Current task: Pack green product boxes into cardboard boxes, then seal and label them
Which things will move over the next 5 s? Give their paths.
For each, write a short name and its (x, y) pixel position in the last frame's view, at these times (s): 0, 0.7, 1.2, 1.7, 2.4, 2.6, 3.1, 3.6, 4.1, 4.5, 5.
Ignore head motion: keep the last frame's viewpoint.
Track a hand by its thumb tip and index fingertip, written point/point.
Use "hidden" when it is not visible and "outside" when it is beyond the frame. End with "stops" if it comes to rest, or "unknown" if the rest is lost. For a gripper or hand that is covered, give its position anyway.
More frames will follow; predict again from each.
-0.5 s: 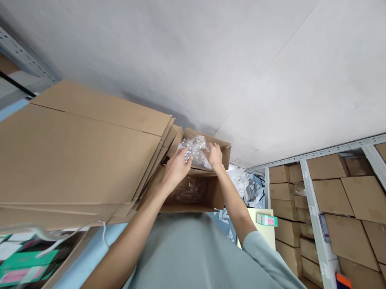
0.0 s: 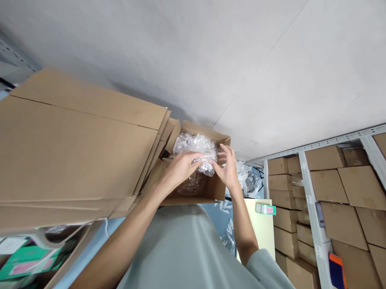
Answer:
long cardboard shipping box: (192, 183) (192, 183) (192, 183) (192, 183) (192, 183) (192, 183) (192, 183) (192, 183) (188, 184) (193, 193) (241, 243)
clear bubble wrap piece: (205, 165) (185, 177) (177, 180) (181, 175) stops
clear bubble wrap piece: hidden hidden hidden (208, 155) (206, 169) (201, 176) (202, 183) (189, 184) (260, 269) stops
left hand: (203, 160)/(205, 159) (184, 179)/(191, 178) (171, 184)/(178, 185) (188, 155)/(192, 150) (209, 174)/(210, 158) (202, 177)/(204, 166) (200, 188)/(206, 181) (188, 184)/(190, 180) (153, 177)/(147, 172) (157, 184)/(155, 185) (237, 217)/(234, 218)
right hand: (209, 161)/(215, 149) (189, 186)/(193, 178) (185, 186)/(181, 182) (210, 148)/(215, 144) (212, 167)/(211, 167) (206, 177)/(206, 176) (204, 181)/(206, 180) (194, 185)/(188, 181) (226, 184)/(228, 185) (233, 199)/(232, 202) (267, 281)/outside

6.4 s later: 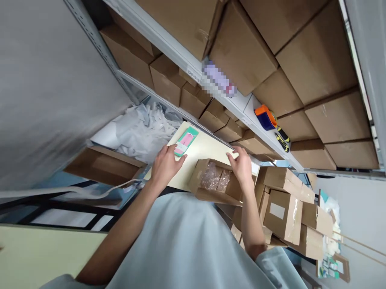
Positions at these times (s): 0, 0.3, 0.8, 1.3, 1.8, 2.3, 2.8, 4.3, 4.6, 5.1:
long cardboard shipping box: (218, 181) (218, 181) (218, 181) (218, 181) (218, 181) (218, 181) (218, 178) outside hidden hidden
green and pink product box: (185, 141) (185, 139) (186, 139) (213, 160) (221, 179) hidden hidden hidden hidden hidden
left hand: (183, 155)/(177, 146) (181, 153)/(171, 141) (179, 151)/(175, 145) (194, 170)/(209, 152) (211, 181)/(221, 172) (218, 179)/(221, 172) (204, 175)/(196, 177) unknown
right hand: (229, 153)/(231, 149) (198, 139)/(194, 125) (197, 140)/(190, 125) (243, 170)/(237, 147) (239, 188)/(236, 178) (247, 189)/(246, 184) (252, 190)/(250, 194) outside unknown

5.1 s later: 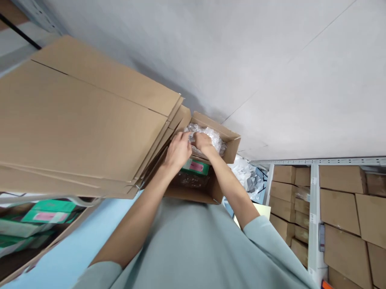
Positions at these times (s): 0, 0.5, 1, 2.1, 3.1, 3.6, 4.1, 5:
long cardboard shipping box: (193, 180) (193, 180) (193, 180) (193, 180) (193, 180) (192, 181) (218, 204) outside
bubble wrap with white sheet: (194, 139) (205, 156) (205, 172) (191, 178) (190, 173) (256, 264) stops
left hand: (188, 142)/(191, 132) (205, 164)/(212, 155) (212, 189)/(216, 178) (191, 181)/(193, 173) (173, 173)/(177, 168) (155, 173)/(153, 176) (189, 185)/(185, 187) (275, 260)/(272, 257)
right hand: (192, 142)/(197, 139) (209, 165)/(210, 157) (216, 183)/(213, 184) (207, 187)/(208, 168) (204, 182)/(199, 170) (225, 192)/(223, 193) (242, 225)/(239, 227) outside

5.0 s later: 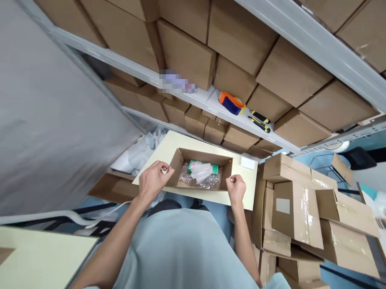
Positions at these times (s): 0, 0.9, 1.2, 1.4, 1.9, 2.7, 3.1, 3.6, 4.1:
long cardboard shipping box: (200, 170) (198, 161) (199, 165) (201, 165) (201, 164) (200, 166) (200, 166) (200, 164) (200, 163)
left hand: (169, 168)/(168, 170) (179, 162)/(183, 163) (177, 168)/(186, 163) (178, 169)/(186, 165) (180, 151)/(175, 144) (181, 164)/(178, 159) (181, 165)/(179, 160) (183, 162)/(180, 160) (182, 161)/(181, 158)
right hand: (231, 178)/(230, 182) (220, 173)/(217, 176) (213, 176)/(214, 177) (212, 178)/(213, 181) (220, 181)/(224, 176) (224, 173)/(224, 171) (222, 172)/(227, 174) (221, 171)/(228, 173) (223, 168)/(229, 171)

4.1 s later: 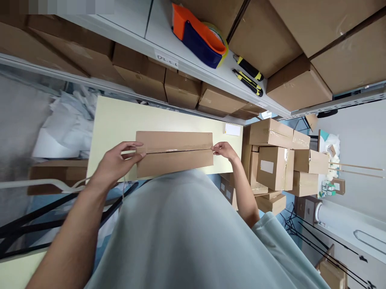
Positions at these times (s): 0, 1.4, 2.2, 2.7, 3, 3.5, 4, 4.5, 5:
orange and blue tape dispenser: (199, 37) (199, 37) (199, 37) (199, 37) (199, 37) (196, 35) (199, 49) (169, 142) (151, 155)
left hand: (146, 153)/(142, 146) (144, 154)/(143, 147) (147, 154)/(142, 146) (143, 150)/(138, 146) (137, 147)/(143, 138) (198, 59)/(202, 50) (186, 87)/(190, 80) (159, 165)/(163, 158) (127, 185)/(141, 172)
right hand: (207, 148)/(214, 150) (210, 152)/(213, 153) (209, 156)/(211, 153) (205, 153)/(210, 153) (206, 151)/(210, 150) (212, 51)/(211, 39) (209, 74)/(206, 63) (162, 167)/(164, 153) (120, 181)/(135, 167)

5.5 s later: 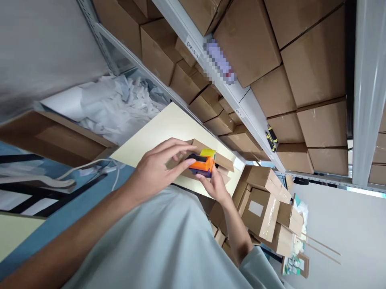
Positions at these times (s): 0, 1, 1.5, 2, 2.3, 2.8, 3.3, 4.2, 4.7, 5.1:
orange and blue tape dispenser: (203, 163) (201, 181) (200, 188) (226, 163) (225, 161) (226, 160) (216, 166) (216, 169) stops
left hand: (192, 158)/(196, 149) (190, 172)/(194, 173) (181, 167)/(176, 174) (183, 148)/(177, 149) (180, 148)/(175, 149) (181, 146)/(176, 148) (176, 149)/(169, 150) (186, 153)/(180, 155) (186, 154)/(186, 157) (187, 155)/(186, 156)
right hand: (194, 175)/(198, 164) (198, 196)/(202, 189) (197, 198)/(205, 198) (223, 167)/(230, 171) (222, 164)/(230, 170) (224, 165)/(231, 168) (213, 170)/(220, 172) (213, 174)/(220, 174) (214, 175)/(220, 176) (215, 175)/(219, 178)

